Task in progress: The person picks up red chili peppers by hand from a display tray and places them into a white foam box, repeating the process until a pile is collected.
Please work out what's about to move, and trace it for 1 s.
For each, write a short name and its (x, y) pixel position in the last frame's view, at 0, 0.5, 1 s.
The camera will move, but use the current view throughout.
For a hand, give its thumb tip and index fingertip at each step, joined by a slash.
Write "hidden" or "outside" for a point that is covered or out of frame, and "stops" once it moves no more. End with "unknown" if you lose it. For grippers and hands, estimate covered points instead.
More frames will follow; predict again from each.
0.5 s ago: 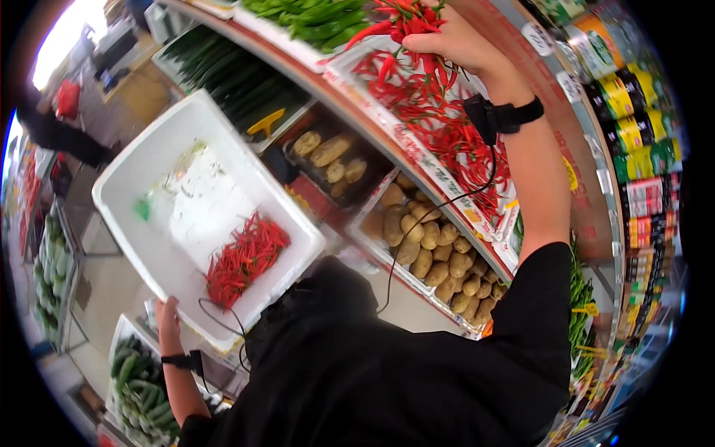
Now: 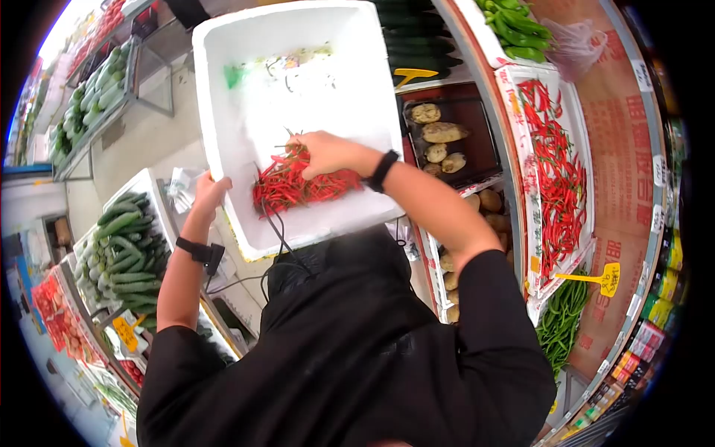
white foam box: (299, 125) (295, 134) (281, 134)
handful of red chili peppers: (295, 163) (274, 192) hidden
left hand: (228, 183)/(229, 178) (225, 191)/(225, 183) (217, 193)/(218, 185)
right hand: (306, 176)/(292, 147) (289, 205)/(277, 176) (381, 172)/(386, 155)

